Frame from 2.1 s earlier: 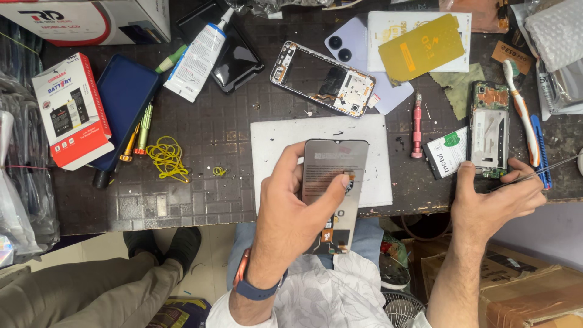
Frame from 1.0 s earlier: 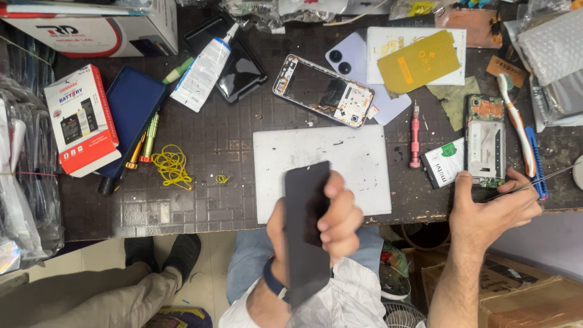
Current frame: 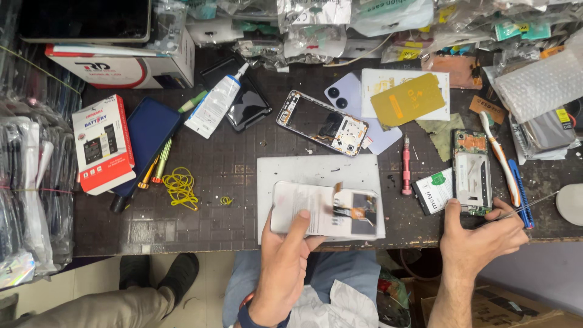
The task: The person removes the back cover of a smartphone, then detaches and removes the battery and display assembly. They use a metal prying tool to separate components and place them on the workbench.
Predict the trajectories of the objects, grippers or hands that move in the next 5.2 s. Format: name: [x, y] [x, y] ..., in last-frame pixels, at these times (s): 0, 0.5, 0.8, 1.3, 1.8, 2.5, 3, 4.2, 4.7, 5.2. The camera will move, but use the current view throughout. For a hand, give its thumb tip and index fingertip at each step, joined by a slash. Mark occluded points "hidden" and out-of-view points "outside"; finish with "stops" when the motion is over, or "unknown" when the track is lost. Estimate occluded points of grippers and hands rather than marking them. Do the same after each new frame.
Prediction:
phone display panel with flex cable: [324, 211] [316, 195] stops
black phone chassis with circuit board: [472, 172] [472, 172] [472, 174] [476, 177] [492, 189] [447, 213] [357, 243] [329, 253] stops
metal tweezers: [521, 209] [520, 212] [521, 214] [533, 230] [548, 254] [536, 272] [464, 312] hidden [370, 313] [382, 277]
left hand: [304, 213]/[305, 193] [293, 215]/[289, 193] [278, 228]/[285, 205] [277, 249]/[290, 228] [319, 260]/[326, 238] [353, 257]/[356, 221] [347, 256]/[363, 221] [288, 249]/[345, 220] [301, 254]/[342, 224] [306, 255]/[332, 243]
right hand: [451, 208]/[491, 211] [451, 209]/[493, 213] [451, 209]/[492, 214] [461, 213]/[497, 220] [519, 225]/[540, 239] [468, 268]/[494, 270] [359, 295]/[406, 285] [363, 283]/[382, 306] [352, 262]/[368, 293] [351, 257]/[371, 284]

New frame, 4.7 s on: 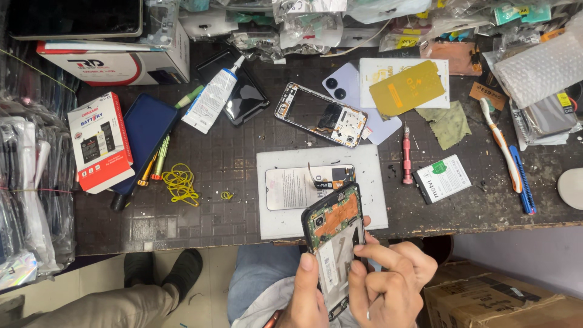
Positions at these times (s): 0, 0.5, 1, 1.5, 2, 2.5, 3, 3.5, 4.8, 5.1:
phone display panel with flex cable: [310, 187] [310, 187] [310, 187] [310, 187] [310, 187] [310, 187] [315, 188] [328, 185] [403, 83] [405, 83]
black phone chassis with circuit board: [335, 251] [333, 247] [334, 245] [320, 244] [269, 236] [332, 213] [287, 222] [282, 219] [287, 217] [296, 212]
metal tweezers: [373, 305] [384, 268] [397, 273] [411, 255] [419, 237] [429, 235] [333, 180] [351, 175] [463, 66] [472, 105]
left hand: [301, 248]/[342, 217] [307, 249]/[333, 237] [306, 247]/[338, 215] [325, 240]/[307, 207] [262, 233]/[249, 205] [334, 208]/[324, 194] [284, 215]/[273, 195] [276, 211]/[264, 192] [285, 209]/[275, 194] [294, 205]/[284, 190]
right hand: [353, 255]/[370, 285] [352, 249]/[373, 276] [353, 253]/[381, 282] [394, 269]/[386, 279] [406, 241]/[396, 235] [399, 232]/[393, 229] [337, 218]/[336, 163] [346, 214]/[357, 168] [449, 95]/[468, 75] [486, 129]/[480, 123]

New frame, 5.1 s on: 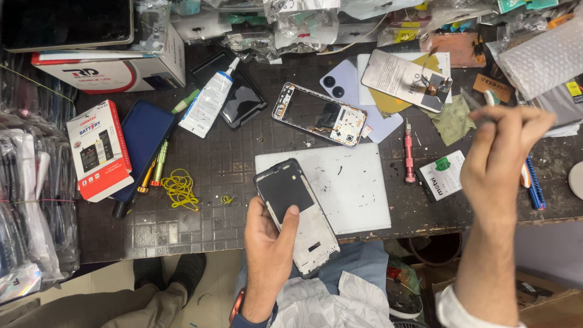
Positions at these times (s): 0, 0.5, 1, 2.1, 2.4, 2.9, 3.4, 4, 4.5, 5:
black phone chassis with circuit board: [297, 217] [322, 199] [317, 195] [312, 194] [312, 193] [311, 192] [313, 196] [352, 247] [321, 208] [317, 213]
metal tweezers: [474, 105] [413, 227] [387, 243] [377, 258] [377, 259] [374, 237] [435, 265] [402, 238] [353, 211] [480, 167]
left hand: [294, 210]/[284, 195] [322, 192]/[311, 187] [321, 187]/[309, 182] [321, 189]/[309, 183] [322, 188]/[311, 182] [322, 187]/[311, 182] [319, 184]/[309, 176] [351, 237]/[340, 219] [277, 213]/[266, 214] [276, 210]/[266, 211]
right hand: [489, 129]/[482, 123] [383, 219]/[389, 213] [363, 230]/[372, 225] [355, 231]/[363, 231] [357, 229]/[360, 229] [354, 215]/[355, 214] [400, 255]/[413, 251] [377, 260]/[377, 244] [356, 218]/[353, 193] [471, 185]/[473, 172]

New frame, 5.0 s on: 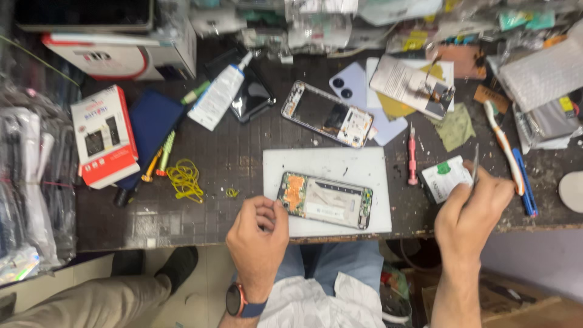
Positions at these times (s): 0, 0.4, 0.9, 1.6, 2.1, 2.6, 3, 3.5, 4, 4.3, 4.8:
black phone chassis with circuit board: [325, 200] [325, 200] [325, 200] [332, 195] [326, 187] [328, 195] [321, 192] stops
metal tweezers: [475, 170] [466, 158] [458, 173] [462, 173] [464, 173] [476, 175] [528, 208] [459, 203] [409, 187] [358, 170] hidden
left hand: [278, 203]/[269, 203] [291, 211]/[281, 206] [342, 241]/[330, 204] [323, 224]/[307, 180] [319, 198]/[320, 191] [313, 204]/[308, 217] [308, 194]/[305, 217] [319, 194]/[316, 203] stops
right hand: [465, 187]/[468, 174] [468, 180]/[467, 165] [460, 189]/[459, 176] [465, 187]/[463, 173] [467, 190]/[463, 175] [476, 193]/[476, 179] [522, 206]/[545, 201] [420, 202]/[437, 196] [398, 190]/[398, 184] [353, 178]/[358, 164] [515, 227]/[494, 241]

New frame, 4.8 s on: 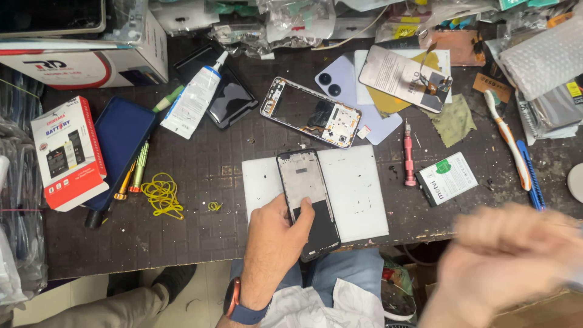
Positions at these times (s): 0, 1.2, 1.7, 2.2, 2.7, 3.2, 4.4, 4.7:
black phone chassis with circuit board: [309, 202] [317, 220] stops
metal tweezers: hidden [320, 168] [316, 166] [325, 164] [314, 168] [319, 174] [318, 163] [364, 146]
left hand: [309, 199]/[306, 204] [317, 218]/[305, 231] [317, 215]/[303, 231] [317, 214]/[310, 227] [316, 214]/[309, 228] [317, 215]/[310, 226] stops
right hand: [523, 228]/[500, 243] [317, 175]/[319, 161] [320, 169]/[320, 159] [317, 168]/[321, 160] [318, 169]/[319, 158] [317, 175]/[318, 164] [318, 168]/[322, 157] [360, 150]/[357, 158]

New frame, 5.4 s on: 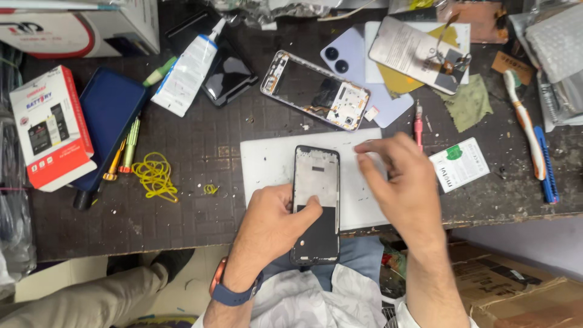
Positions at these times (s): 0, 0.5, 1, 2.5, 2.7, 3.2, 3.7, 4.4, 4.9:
black phone chassis with circuit board: [316, 205] [316, 202] [317, 216] [290, 202] stops
metal tweezers: [379, 164] [327, 155] [391, 163] [420, 206] [408, 217] [394, 228] [384, 227] [377, 191] [377, 179]
left hand: [317, 200]/[312, 207] [317, 199]/[311, 206] [317, 211]/[317, 219] [330, 223]/[316, 174] [329, 221]/[315, 174] [329, 220]/[313, 175] [329, 219]/[313, 177] stops
right hand: [361, 159]/[363, 149] [335, 157]/[340, 148] [362, 167]/[362, 155] [390, 204]/[392, 198] [376, 210]/[379, 203] [365, 216]/[367, 210] [359, 211]/[358, 205] [355, 190]/[355, 187] [354, 181]/[356, 175]

